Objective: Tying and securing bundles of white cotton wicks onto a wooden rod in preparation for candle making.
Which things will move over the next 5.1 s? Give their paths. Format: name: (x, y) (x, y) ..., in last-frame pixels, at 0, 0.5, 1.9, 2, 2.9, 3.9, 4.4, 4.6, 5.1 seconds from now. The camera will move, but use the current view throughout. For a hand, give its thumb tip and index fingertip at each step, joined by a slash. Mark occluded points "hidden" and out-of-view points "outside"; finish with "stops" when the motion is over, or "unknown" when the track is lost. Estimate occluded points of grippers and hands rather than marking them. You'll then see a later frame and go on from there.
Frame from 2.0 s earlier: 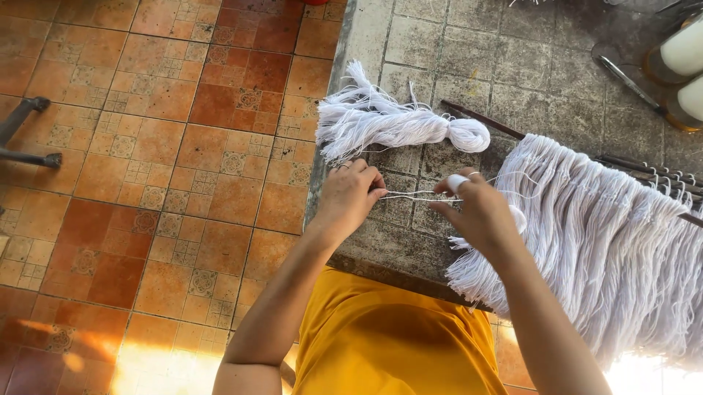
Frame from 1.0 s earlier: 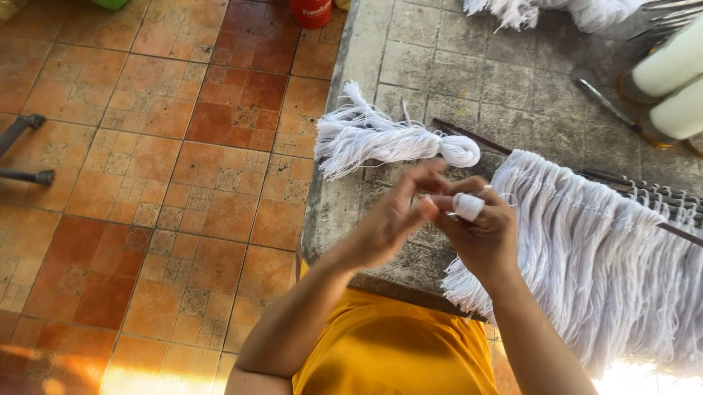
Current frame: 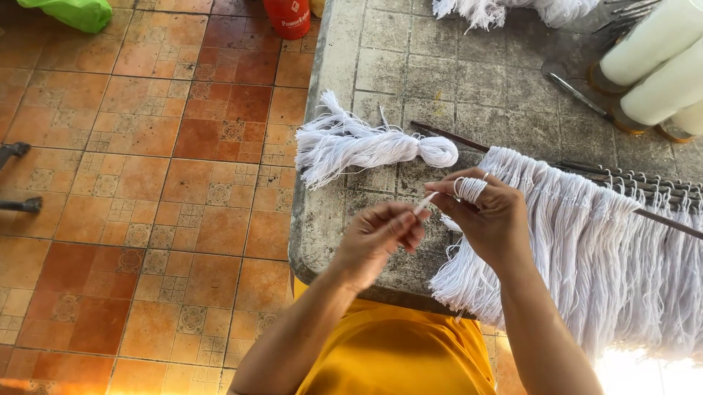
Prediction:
small bunch of looped white wicks: (468, 195) (486, 216) (451, 234) (448, 233) (455, 226) (447, 225) (457, 227) (458, 227) (517, 211)
single white cotton wick: (426, 202) (415, 223) (440, 212) (438, 215) (432, 213) (439, 207) (436, 221) (433, 220) hidden
left hand: (411, 220)/(421, 220) (437, 212)/(441, 206) (436, 212)/(434, 214) (434, 212)/(434, 215) (423, 209)/(423, 218) (431, 203)/(426, 205) (446, 219)/(438, 217) (443, 223)/(424, 204) (416, 214)/(416, 230)
right hand: (430, 196)/(431, 189) (447, 221)/(457, 207) (449, 209)/(437, 219) (443, 209)/(432, 222) (443, 215)/(437, 204) (443, 227)/(435, 230) (487, 202)/(450, 183) (487, 203)/(451, 183) (634, 187)/(611, 192)

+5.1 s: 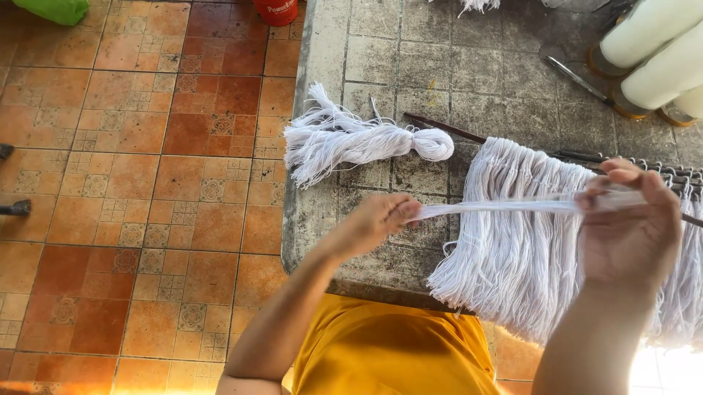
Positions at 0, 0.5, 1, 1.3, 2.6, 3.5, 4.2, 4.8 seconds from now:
small bunch of looped white wicks: (522, 206) (475, 163) (458, 161) (466, 155) (497, 323) (504, 220) (426, 218) (523, 231)
single white cotton wick: hidden hidden hidden hidden (420, 330) (430, 211) (407, 225) (446, 198)
left hand: (416, 211)/(417, 227) (407, 152)/(413, 145) (407, 152)/(411, 145) (407, 151)/(412, 143) (421, 150)/(425, 139) (352, 214)/(347, 202) (384, 225)/(380, 229) (381, 206)/(386, 211)
right hand: (647, 179)/(622, 185) (445, 141)/(442, 148) (438, 153)/(439, 149) (447, 142)/(447, 140) (462, 216)/(468, 212) (526, 164)/(525, 179) (386, 235)/(384, 224) (504, 203)/(515, 187)

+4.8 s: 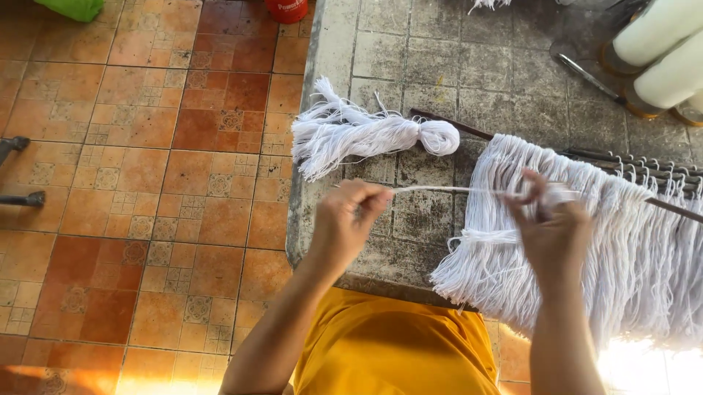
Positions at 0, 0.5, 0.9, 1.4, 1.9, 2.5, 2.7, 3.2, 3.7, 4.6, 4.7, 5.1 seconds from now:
small bunch of looped white wicks: (527, 225) (480, 206) (479, 218) (474, 211) (462, 221) (447, 228) (449, 229) (450, 230) (463, 215) (464, 208) (464, 209) (509, 201)
single white cotton wick: (450, 190) (433, 222) (400, 232) (443, 215) (441, 206) (432, 210) (428, 211) (427, 207) (434, 210) (425, 217) hidden hidden
left hand: (385, 197)/(390, 202) (429, 246)/(436, 247) (440, 226)/(444, 219) (447, 225)/(436, 216) (440, 211)/(438, 209) (417, 198)/(424, 207) (418, 200)/(422, 207) (411, 196)/(418, 204) (423, 201)/(422, 203) (445, 213)/(423, 173) (471, 228)/(459, 193) (398, 183)/(403, 172)
right hand: (510, 197)/(521, 180) (429, 212)/(428, 206) (452, 228)/(456, 225) (436, 208)/(443, 204) (447, 208)/(443, 214) (446, 205)/(437, 210) (437, 213)/(436, 213) (442, 215)/(442, 213) (443, 211)/(439, 213) (529, 190)/(463, 157) (496, 195)/(455, 170) (632, 172)/(606, 176)

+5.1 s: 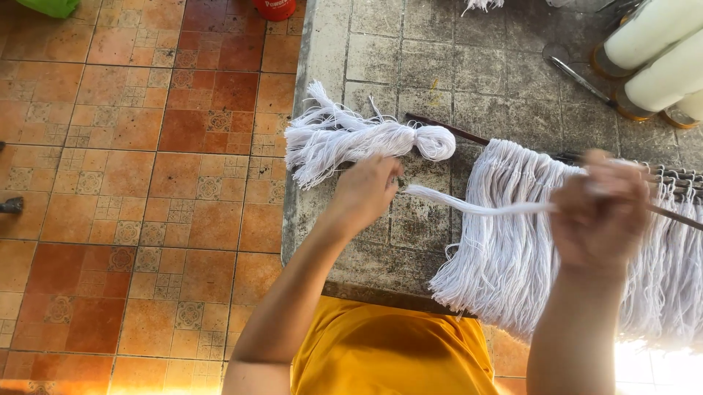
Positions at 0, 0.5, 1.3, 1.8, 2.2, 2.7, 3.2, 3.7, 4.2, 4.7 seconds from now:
small bunch of looped white wicks: (511, 208) (459, 190) (484, 185) (515, 195) (495, 196) (457, 209) (434, 222) (497, 204) (449, 220) (464, 237)
single white cotton wick: hidden hidden (420, 226) (427, 206) (420, 208) (399, 210) (403, 220) (426, 214) (411, 230) (405, 256)
left hand: (396, 188)/(401, 177) (413, 148)/(411, 144) (425, 210)/(443, 193) (332, 208)/(331, 202) (358, 227)/(351, 225) (352, 212)/(346, 214) (387, 223)/(404, 186) (362, 218)/(363, 223) (403, 246)/(411, 246) (420, 240)/(437, 235)
right hand: (635, 181)/(609, 184) (428, 155)/(437, 157) (453, 197)/(452, 188) (495, 186)/(504, 179) (475, 184)/(459, 188) (422, 217)/(413, 206) (381, 228)/(384, 219) (473, 197)/(472, 187) (408, 224)/(406, 217) (427, 244)/(434, 234)

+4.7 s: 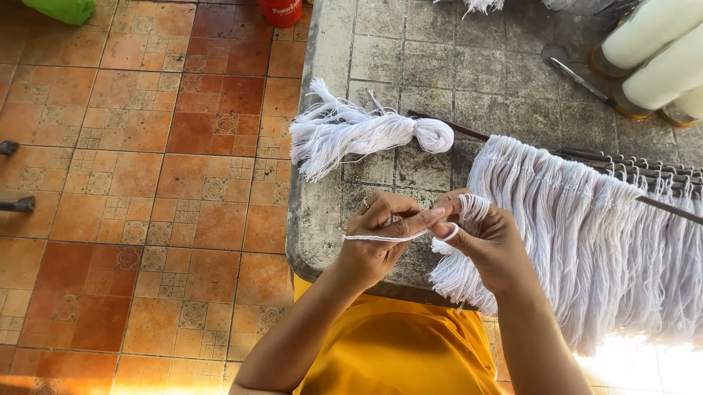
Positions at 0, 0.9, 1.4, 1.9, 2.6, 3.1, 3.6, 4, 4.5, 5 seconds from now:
wooden rod draped with white wicks: (562, 195) (562, 195) (562, 195) (562, 195) (562, 195) (562, 195) (562, 195) (562, 195) (570, 196) (546, 188)
small bunch of looped white wicks: (464, 219) (454, 220) (447, 224) (447, 227) (451, 217) (445, 214) (451, 218) (482, 225) (673, 318) (628, 311)
single white cotton wick: (406, 237) (434, 206) (428, 216) (424, 211) (424, 213) (425, 209) (420, 222) (459, 220) hidden hidden
left hand: (421, 221)/(437, 215) (423, 203)/(430, 207) (415, 205)/(418, 210) (410, 201)/(413, 207) (420, 208)/(418, 209) (422, 204)/(422, 204) (445, 212)/(461, 205) (443, 205)/(448, 232) (487, 142)/(513, 123) (466, 149)/(472, 135)
right hand: (428, 226)/(434, 218) (438, 215)/(442, 215) (449, 207)/(432, 211) (442, 207)/(433, 215) (422, 219)/(423, 215) (423, 217)/(428, 214) (460, 207)/(431, 194) (510, 237)/(503, 241) outside (659, 256)/(660, 258)

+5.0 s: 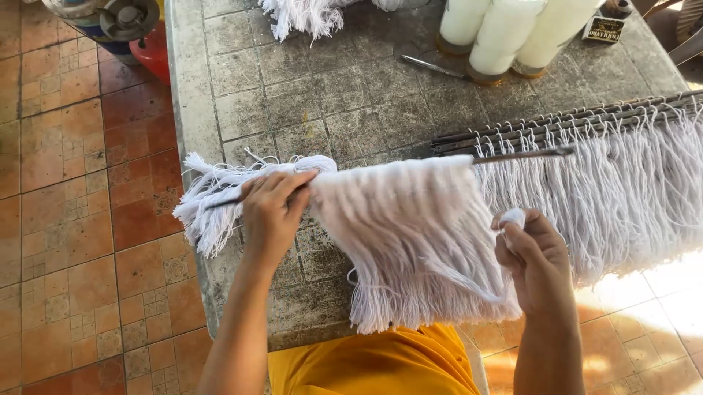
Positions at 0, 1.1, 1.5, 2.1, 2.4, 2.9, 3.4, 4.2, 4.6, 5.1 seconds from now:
wooden rod draped with white wicks: (395, 197) (323, 232) (323, 231) (326, 231) (326, 231) (326, 232) (324, 232) (326, 235) (350, 214) (378, 215)
small bunch of looped white wicks: (500, 291) (466, 232) (462, 231) (460, 230) (460, 231) (461, 231) (463, 232) (454, 237) (419, 215) (460, 207)
left hand: (311, 188)/(311, 173) (240, 234)/(231, 235) (241, 232)/(232, 233) (244, 232)/(234, 233) (246, 234)/(236, 235) (247, 236)/(237, 237) (247, 235)/(237, 237) (249, 235)/(239, 237) (274, 218)/(261, 214) (289, 220)/(272, 215)
right hand: (509, 228)/(510, 230) (502, 177)/(480, 171) (504, 179)/(486, 173) (490, 175)/(483, 175) (488, 175)/(484, 170) (497, 178)/(493, 175) (476, 181)/(481, 170) (460, 192)/(459, 174) (407, 203)/(411, 193) (515, 209)/(520, 187)

